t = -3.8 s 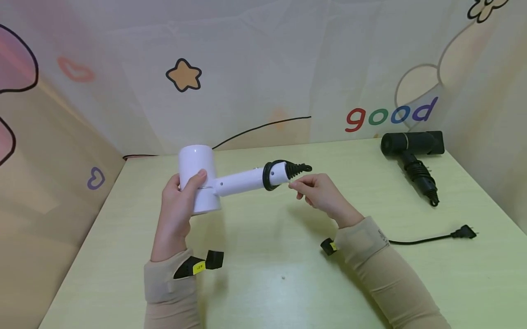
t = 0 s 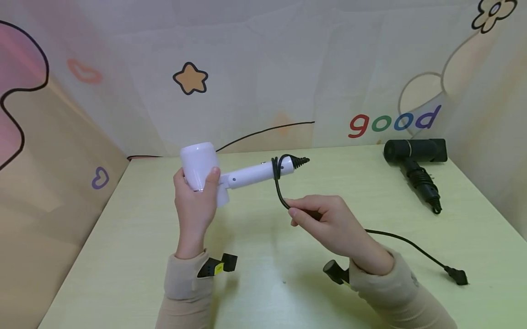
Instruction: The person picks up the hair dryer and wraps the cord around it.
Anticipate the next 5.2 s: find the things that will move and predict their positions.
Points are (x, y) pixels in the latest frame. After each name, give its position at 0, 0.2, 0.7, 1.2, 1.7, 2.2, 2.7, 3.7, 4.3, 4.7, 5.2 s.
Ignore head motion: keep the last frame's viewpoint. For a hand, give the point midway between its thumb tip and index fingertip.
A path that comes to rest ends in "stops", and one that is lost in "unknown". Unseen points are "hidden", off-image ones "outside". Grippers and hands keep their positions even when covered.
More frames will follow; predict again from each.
white hair dryer with black cord: (235, 178) (232, 178) (226, 177) (225, 177) (219, 175) (214, 174) (231, 181) (249, 206) (249, 211) (250, 211) (249, 201)
left hand: (209, 167) (206, 167) (200, 167) (199, 168) (193, 167) (191, 167) (206, 169) (230, 181) (235, 182) (236, 182) (233, 176)
right hand: (288, 207) (283, 209) (278, 212) (278, 211) (275, 207) (279, 202) (290, 190) (305, 180) (309, 176) (307, 180) (304, 186)

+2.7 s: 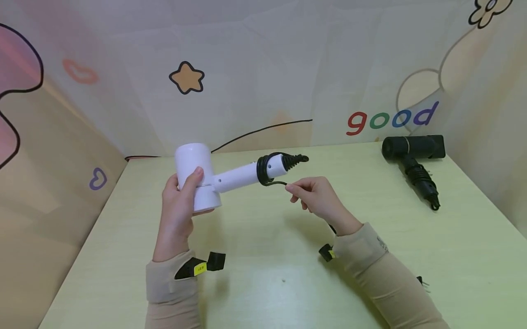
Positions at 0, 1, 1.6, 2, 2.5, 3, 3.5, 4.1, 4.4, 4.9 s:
white hair dryer with black cord: (229, 180) (247, 206) (248, 210) (248, 210) (247, 200) (243, 188) (235, 183) (228, 181) stops
left hand: (203, 168) (228, 180) (233, 182) (234, 181) (230, 176) (223, 169) (213, 166) (205, 166) stops
right hand: (288, 189) (303, 178) (307, 175) (305, 179) (301, 184) (296, 190) (287, 196) (279, 203) (275, 206) (272, 206)

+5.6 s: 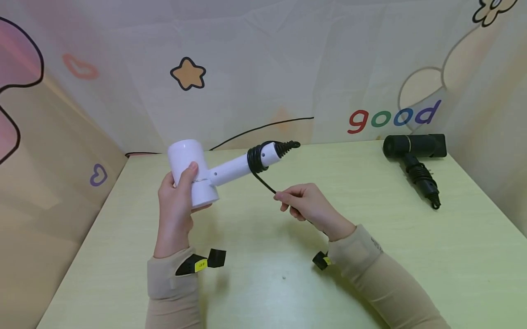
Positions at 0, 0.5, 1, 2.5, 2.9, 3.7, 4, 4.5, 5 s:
white hair dryer with black cord: (222, 174) (238, 181) (248, 197) (253, 210) (251, 201) (238, 179) (228, 175) (215, 171) (219, 171)
left hand: (198, 164) (213, 167) (223, 173) (238, 180) (235, 174) (215, 165) (204, 165) (190, 164) (196, 165)
right hand: (278, 197) (290, 188) (299, 184) (300, 187) (299, 190) (291, 199) (284, 207) (278, 214) (273, 215)

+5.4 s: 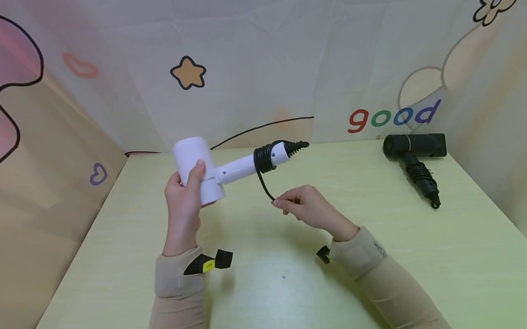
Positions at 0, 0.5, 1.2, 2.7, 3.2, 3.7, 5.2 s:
white hair dryer with black cord: (229, 172) (238, 175) (244, 181) (258, 219) (258, 221) (258, 216) (242, 182)
left hand: (206, 164) (214, 165) (218, 168) (240, 188) (243, 188) (243, 185) (218, 164)
right hand: (277, 203) (289, 190) (295, 192) (305, 179) (311, 181) (310, 188) (294, 203)

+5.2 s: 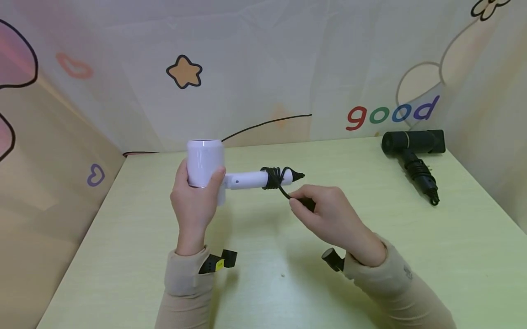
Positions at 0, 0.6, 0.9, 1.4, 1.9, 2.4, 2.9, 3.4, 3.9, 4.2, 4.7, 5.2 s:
white hair dryer with black cord: (239, 181) (219, 173) (219, 173) (224, 173) (230, 176) (237, 178) (251, 192) (259, 210) (278, 216) (311, 194) (357, 177) (357, 174)
left hand: (215, 163) (196, 160) (194, 160) (198, 161) (205, 162) (210, 163) (226, 170) (239, 181) (269, 183) (305, 164) (355, 147) (357, 149)
right hand: (291, 202) (270, 198) (264, 207) (260, 210) (263, 202) (268, 191) (281, 178) (281, 191) (305, 202) (332, 192) (371, 177) (373, 175)

